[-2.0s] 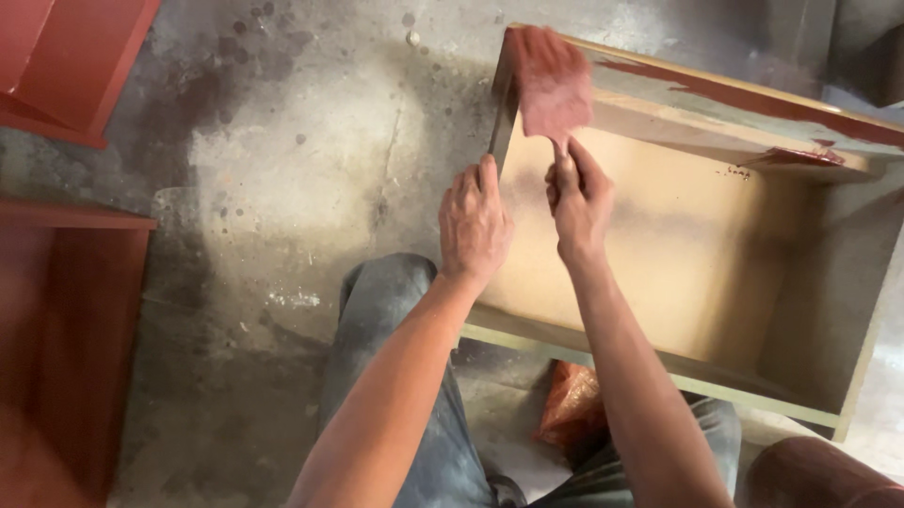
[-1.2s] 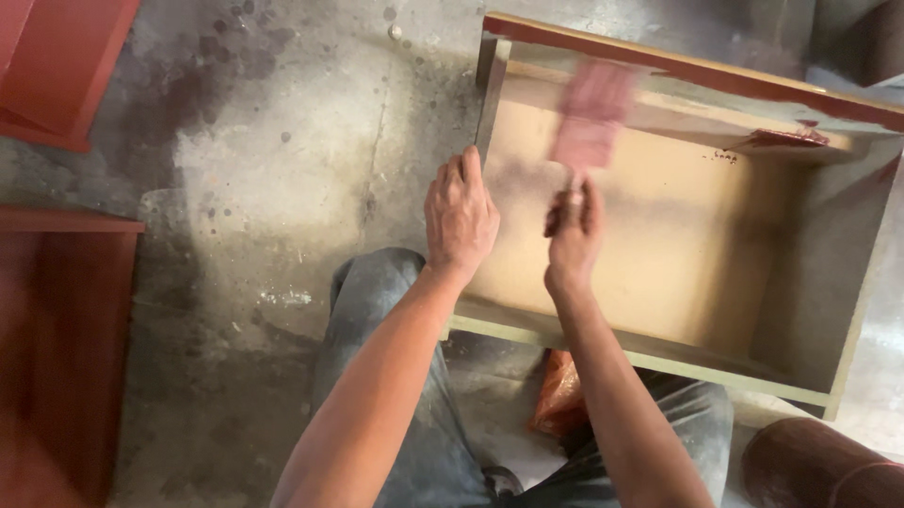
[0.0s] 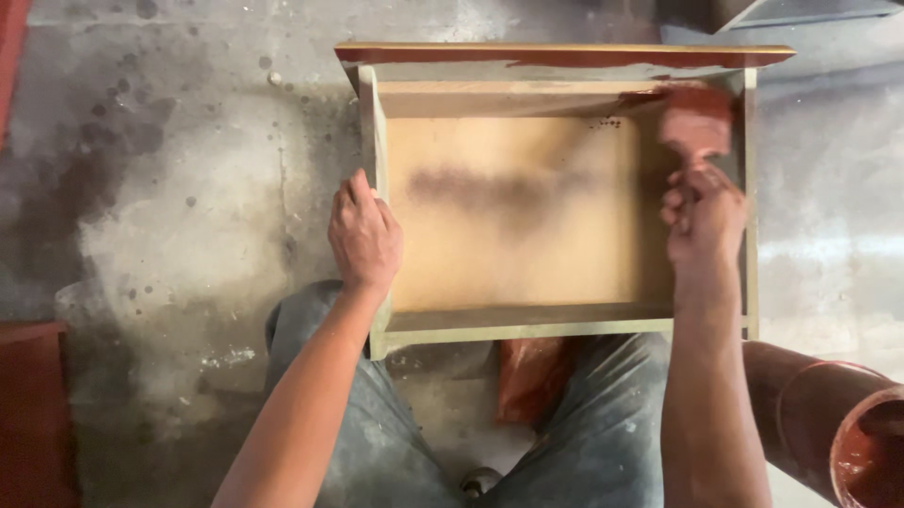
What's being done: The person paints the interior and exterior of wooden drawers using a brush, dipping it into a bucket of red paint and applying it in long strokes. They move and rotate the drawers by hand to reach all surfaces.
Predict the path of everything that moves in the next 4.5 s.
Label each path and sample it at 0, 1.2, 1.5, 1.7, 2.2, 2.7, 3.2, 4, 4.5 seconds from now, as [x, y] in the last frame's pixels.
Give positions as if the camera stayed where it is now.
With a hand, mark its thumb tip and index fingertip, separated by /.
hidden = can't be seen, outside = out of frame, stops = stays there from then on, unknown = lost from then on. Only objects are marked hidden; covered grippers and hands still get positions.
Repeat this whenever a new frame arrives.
paintbrush: [695, 141] outside outside outside outside [701, 100] [675, 102] [650, 100] [711, 101]
partly painted wooden drawer: [559, 200] [509, 194] [508, 191] [511, 190] [519, 193] [541, 184] [546, 177] [549, 172] [550, 171]
left hand: [373, 194]/[364, 171] [370, 196]/[333, 161] [369, 194]/[332, 159] [376, 198]/[341, 158] [398, 195]/[385, 153] [392, 193]/[382, 172] [395, 196]/[388, 175] [394, 196]/[387, 174] [395, 194]/[385, 182]
right hand: [695, 157]/[683, 156] outside outside outside outside [708, 126]/[708, 109] [701, 121]/[697, 107] [660, 137]/[658, 120] [688, 133]/[696, 114]

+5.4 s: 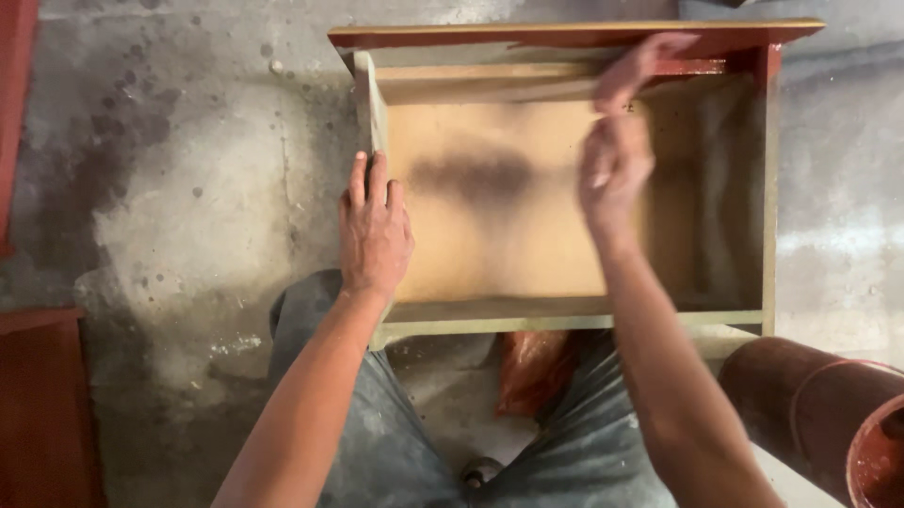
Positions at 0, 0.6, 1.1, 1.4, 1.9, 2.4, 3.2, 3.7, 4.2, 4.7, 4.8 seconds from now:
paintbrush: [623, 85] [730, 116] [504, 92] [639, 104] [427, 96] [445, 96] [465, 92] [413, 86] [412, 77] [414, 90] [435, 123]
partly painted wooden drawer: [571, 183] [572, 182] [570, 186] [559, 177] [556, 174] [551, 175] [544, 173] [547, 172] [549, 176] [552, 183] [553, 183]
right hand: [603, 130]/[598, 108] [711, 143]/[713, 129] [539, 116]/[532, 102] [629, 127]/[631, 112] [457, 118]/[449, 107] [455, 115]/[458, 103] [484, 106]/[480, 97] [443, 102]/[439, 93] [451, 90]/[441, 86] [461, 117]/[450, 105] [479, 148]/[470, 136]

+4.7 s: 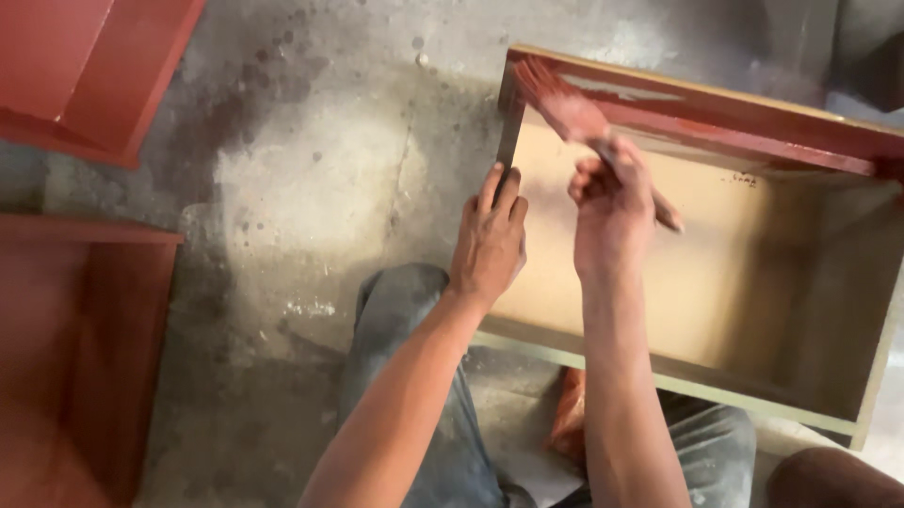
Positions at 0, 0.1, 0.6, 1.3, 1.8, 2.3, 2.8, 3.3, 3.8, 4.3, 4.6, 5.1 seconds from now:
paintbrush: [579, 123] [586, 158] [575, 216] [573, 185] [567, 170] [560, 154] [553, 138] [679, 161] [555, 130] [574, 116] [743, 219] outside
partly painted wooden drawer: [695, 246] [697, 246] [671, 226] [678, 235] [556, 151] [571, 180] [697, 240] [697, 217] [690, 223] [686, 223] [687, 212] [644, 232]
left hand: [517, 224]/[519, 203] [518, 226]/[520, 204] [508, 208]/[514, 189] [514, 224]/[515, 202] [529, 187]/[527, 169] [501, 183]/[496, 157] [501, 211]/[505, 184] [509, 205]/[512, 177] [502, 206]/[508, 178] [503, 206]/[509, 182] [508, 202]/[510, 176] [518, 204]/[514, 185]
right hand: [623, 161]/[611, 144] [628, 194]/[618, 178] [577, 243]/[567, 239] [578, 240]/[583, 215] [613, 173]/[613, 153] unknown

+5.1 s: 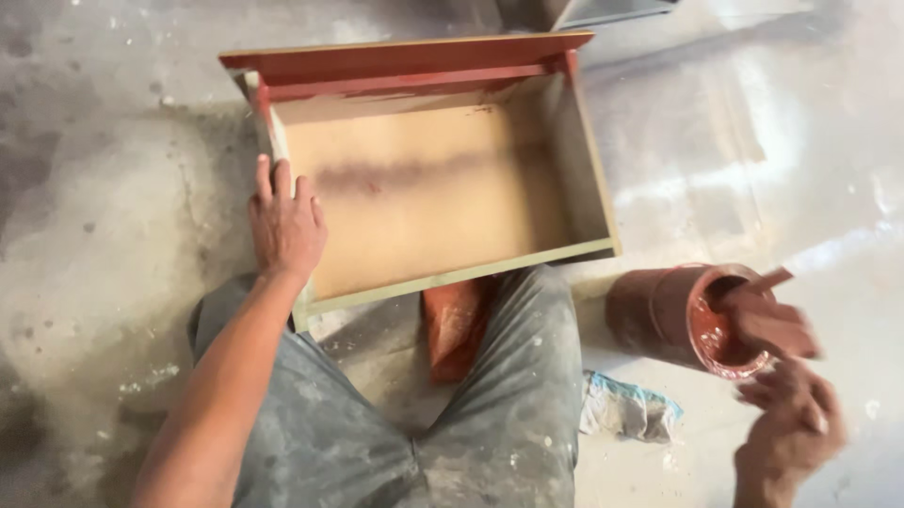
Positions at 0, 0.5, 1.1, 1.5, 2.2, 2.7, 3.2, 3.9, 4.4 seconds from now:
paintbrush: [777, 336] [769, 318] [767, 374] [765, 305] [527, 125] [517, 120] [537, 117] [569, 92] [507, 100]
partly painted wooden drawer: [429, 178] [423, 166] [420, 163] [431, 164] [457, 172] [459, 174] [455, 167] [463, 155] [465, 156]
left hand: [318, 199]/[307, 185] [325, 215]/[313, 173] [320, 206]/[304, 170] [322, 199]/[306, 158] [335, 185]/[321, 161] stops
right hand: [792, 364]/[780, 356] [803, 316]/[791, 316] [814, 388]/[798, 393] [784, 348]/[775, 350] [517, 155]/[527, 138] [516, 166]/[526, 142] [531, 160]/[541, 137] [561, 137]/[572, 111] [491, 149]/[500, 116]

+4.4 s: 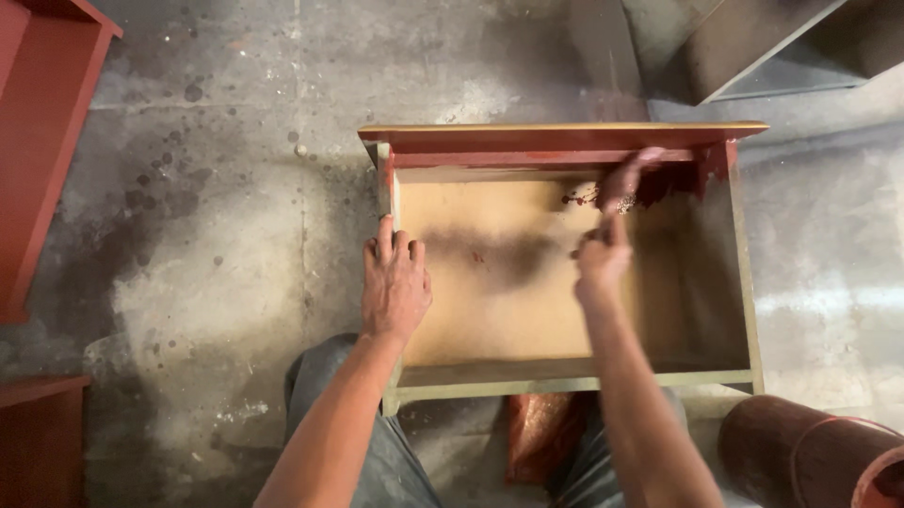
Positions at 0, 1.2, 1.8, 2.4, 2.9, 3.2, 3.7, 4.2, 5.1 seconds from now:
paintbrush: [617, 193] [436, 226] [519, 210] [444, 219] [436, 230] [444, 223] [480, 194] [440, 200] [608, 283]
partly painted wooden drawer: [565, 262] [567, 260] [567, 250] [565, 251] [565, 252] [564, 251] [566, 252] [561, 248] [542, 247]
left hand: [425, 267]/[412, 249] [421, 268]/[412, 249] [424, 267]/[416, 246] [423, 266]/[415, 243] [418, 269]/[412, 246] [414, 267]/[412, 245] [414, 265]/[412, 243] [415, 264]/[411, 240] [405, 276]/[401, 245]
right hand: [589, 241]/[606, 207] [473, 262]/[464, 232] [518, 247]/[521, 229] [469, 257]/[465, 229] [464, 258]/[463, 231] [475, 258]/[472, 228] [495, 250]/[497, 225] [461, 253]/[466, 225] [604, 310]/[618, 293]

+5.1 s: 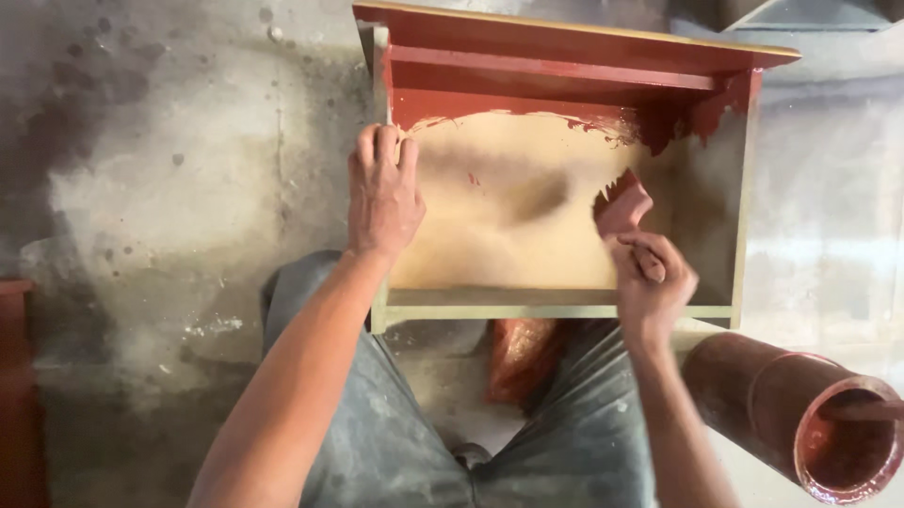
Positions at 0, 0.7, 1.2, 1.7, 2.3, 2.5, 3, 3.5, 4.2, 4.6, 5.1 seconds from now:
paintbrush: [624, 214] [680, 172] [651, 220] [629, 262] [672, 219] [660, 201] [667, 153] [690, 243] [735, 240] [713, 223] [692, 228]
partly painted wooden drawer: [562, 169] [568, 169] [564, 178] [564, 186] [569, 184] [565, 185] [571, 185] [562, 188] [549, 197] stops
right hand: [616, 242]/[632, 227] [631, 230]/[645, 210] [650, 242]/[672, 248] [647, 254]/[648, 240] [682, 232]/[684, 211] [657, 217]/[678, 211] [665, 193]/[656, 183] [681, 230]/[695, 226] [719, 256]/[760, 270] [708, 233]/[743, 235] [687, 236]/[710, 235]

